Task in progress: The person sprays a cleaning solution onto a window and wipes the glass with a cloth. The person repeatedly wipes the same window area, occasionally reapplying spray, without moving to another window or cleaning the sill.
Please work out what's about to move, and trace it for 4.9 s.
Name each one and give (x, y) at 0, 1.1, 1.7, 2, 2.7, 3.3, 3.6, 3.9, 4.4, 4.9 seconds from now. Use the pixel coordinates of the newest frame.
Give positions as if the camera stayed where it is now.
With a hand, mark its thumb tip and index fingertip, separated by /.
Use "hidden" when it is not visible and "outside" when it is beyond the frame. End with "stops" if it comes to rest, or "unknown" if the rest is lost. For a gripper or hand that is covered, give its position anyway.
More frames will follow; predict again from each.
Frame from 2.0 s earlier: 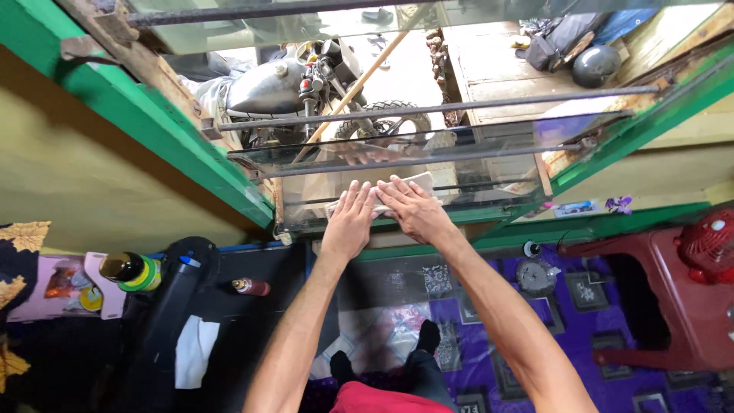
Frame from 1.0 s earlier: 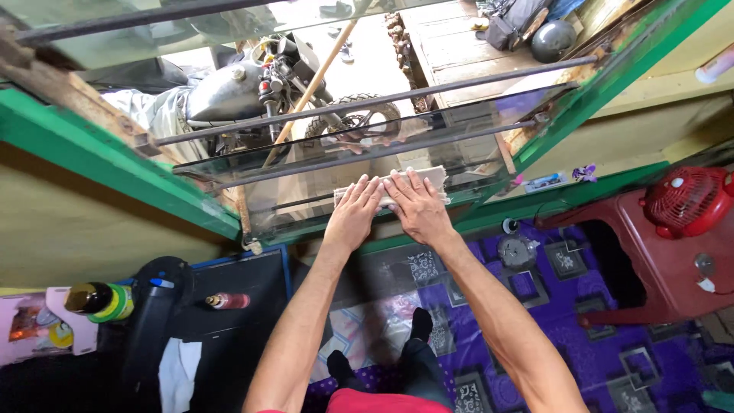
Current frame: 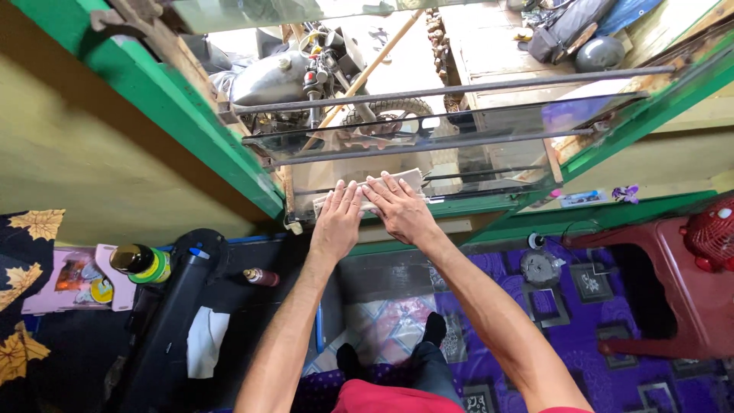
folded beige cloth: (368, 196) (466, 177) (373, 190) (353, 194) (432, 180) (475, 180) (476, 188) (473, 185) (449, 192) (442, 187)
left hand: (363, 212)/(360, 189) (455, 195)/(455, 173) (361, 209)/(362, 189) (343, 212)/(342, 190) (426, 198)/(424, 176) (467, 197)/(460, 180) (458, 212)/(452, 202) (449, 209)/(454, 198) (424, 206)/(428, 189) (421, 208)/(428, 188)
right hand: (369, 211)/(361, 187) (464, 194)/(459, 171) (369, 208)/(363, 186) (351, 211)/(344, 188) (434, 197)/(427, 176) (487, 196)/(480, 182) (489, 211)/(489, 189) (478, 211)/(481, 198) (477, 193)/(460, 185) (465, 222)/(444, 187)

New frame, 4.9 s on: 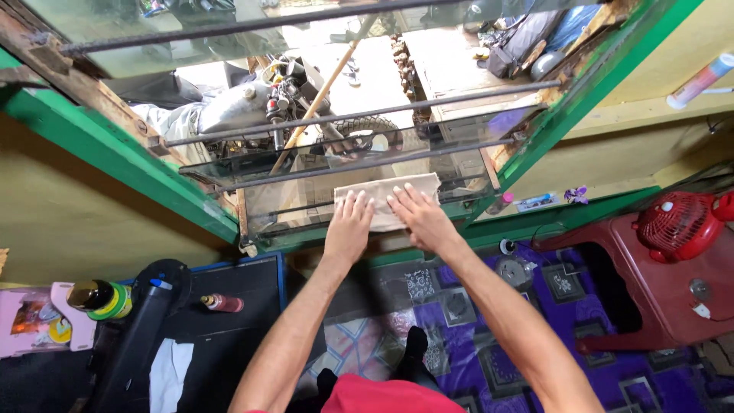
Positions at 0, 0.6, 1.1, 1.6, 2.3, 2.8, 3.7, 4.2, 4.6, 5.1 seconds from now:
folded beige cloth: (387, 201) (380, 200) (340, 208) (320, 210) (330, 214) (333, 213) (388, 182) (386, 189) (347, 201) (307, 208)
left hand: (366, 222)/(372, 202) (361, 226)/(367, 198) (317, 235)/(326, 207) (312, 239)/(306, 207) (309, 229)/(300, 214) (330, 227)/(326, 203) (390, 195)/(385, 174) (382, 203)/(379, 181) (343, 214)/(341, 193) (304, 223)/(298, 200)
right hand: (413, 233)/(389, 200) (374, 230)/(370, 191) (325, 238)/(327, 198) (337, 235)/(316, 208) (363, 209)/(358, 190) (337, 228)/(333, 202) (396, 196)/(390, 174) (384, 200)/(382, 177) (343, 212)/(343, 188) (307, 222)/(302, 198)

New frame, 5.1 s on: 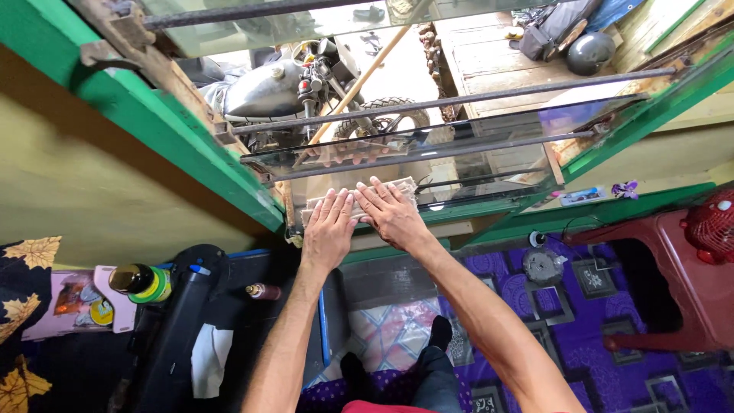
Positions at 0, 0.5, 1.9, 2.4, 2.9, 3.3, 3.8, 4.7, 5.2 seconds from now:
folded beige cloth: (360, 204) (387, 193) (465, 184) (378, 201) (331, 212) (372, 194) (468, 177) (418, 185) (344, 200)
left hand: (357, 219)/(351, 195) (385, 209)/(379, 185) (454, 203)/(454, 182) (367, 220)/(367, 200) (326, 231)/(320, 209) (369, 213)/(362, 191) (464, 195)/(460, 171) (403, 206)/(405, 187) (332, 224)/(332, 202)
right hand: (359, 219)/(354, 194) (390, 209)/(382, 187) (464, 201)/(461, 177) (377, 218)/(372, 195) (334, 229)/(325, 206) (378, 210)/(369, 190) (471, 194)/(466, 173) (416, 203)/(412, 178) (343, 221)/(336, 196)

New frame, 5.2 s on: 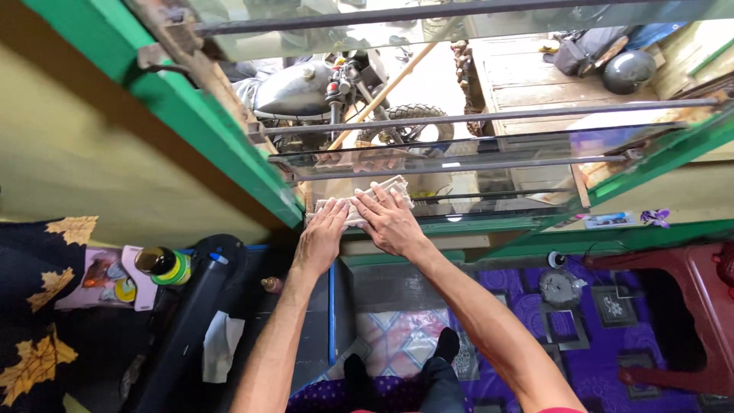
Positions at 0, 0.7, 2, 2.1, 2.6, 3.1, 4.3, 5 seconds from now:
folded beige cloth: (360, 204) (428, 198) (473, 219) (469, 216) (463, 208) (460, 197) (461, 202) (469, 198)
left hand: (345, 228)/(347, 205) (424, 215)/(420, 192) (448, 210)/(438, 208) (441, 207)/(433, 209) (439, 211)/(432, 184) (460, 215)/(452, 188) (459, 219)/(455, 192) (466, 217)/(460, 189)
right hand: (357, 225)/(353, 200) (436, 213)/(430, 195) (499, 223)/(511, 223) (496, 210)/(502, 209) (491, 194)/(496, 177) (466, 208)/(463, 185) (470, 211)/(467, 190) (475, 207)/(472, 186)

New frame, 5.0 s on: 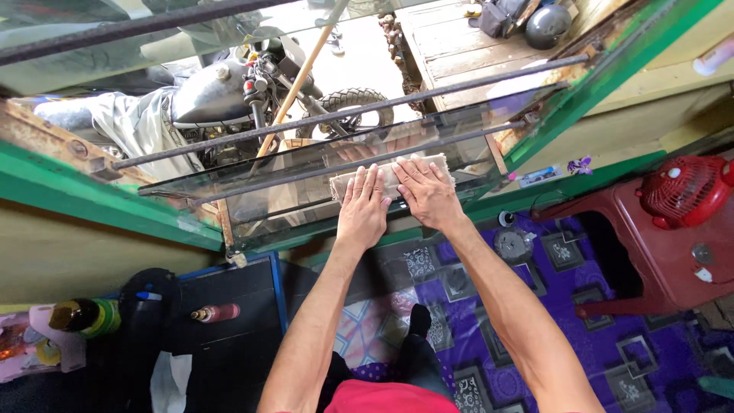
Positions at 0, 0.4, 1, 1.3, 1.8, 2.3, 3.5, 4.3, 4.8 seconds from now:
folded beige cloth: (391, 180) (391, 192) (397, 166) (398, 171) (391, 200) (393, 173) (358, 194) (320, 206) (395, 189)
left hand: (391, 200)/(381, 172) (390, 212)/(382, 184) (401, 184)/(389, 156) (399, 190)/(390, 161) (392, 222)/(384, 192) (397, 193)/(386, 164) (354, 215)/(348, 186) (324, 226)/(311, 198) (402, 208)/(387, 179)
right hand: (398, 188)/(392, 167) (398, 201)/(394, 180) (406, 170)/(403, 150) (406, 178)/(402, 157) (398, 207)/(397, 187) (402, 176)/(398, 157) (363, 200)/(360, 179) (328, 210)/(321, 190) (401, 193)/(398, 174)

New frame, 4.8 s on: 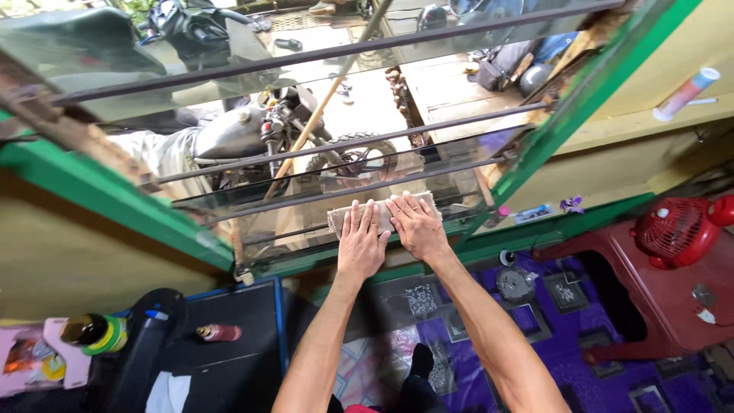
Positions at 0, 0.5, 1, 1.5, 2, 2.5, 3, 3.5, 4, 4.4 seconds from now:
folded beige cloth: (384, 216) (425, 208) (377, 215) (324, 233) (305, 239) (358, 224) (419, 211) (427, 209) (362, 221) (312, 233)
left hand: (391, 234)/(377, 207) (424, 224)/(418, 198) (371, 233)/(367, 208) (319, 252)/(313, 228) (303, 258)/(295, 235) (360, 239)/(350, 217) (424, 228)/(415, 201) (424, 222)/(421, 200) (358, 235)/(355, 213) (308, 250)/(303, 228)
right hand: (390, 219)/(387, 203) (431, 211)/(428, 193) (381, 222)/(377, 204) (326, 239)/(322, 222) (306, 249)/(302, 229) (361, 230)/(358, 213) (425, 215)/(422, 199) (431, 215)/(427, 198) (365, 228)/(361, 210) (315, 240)/(310, 223)

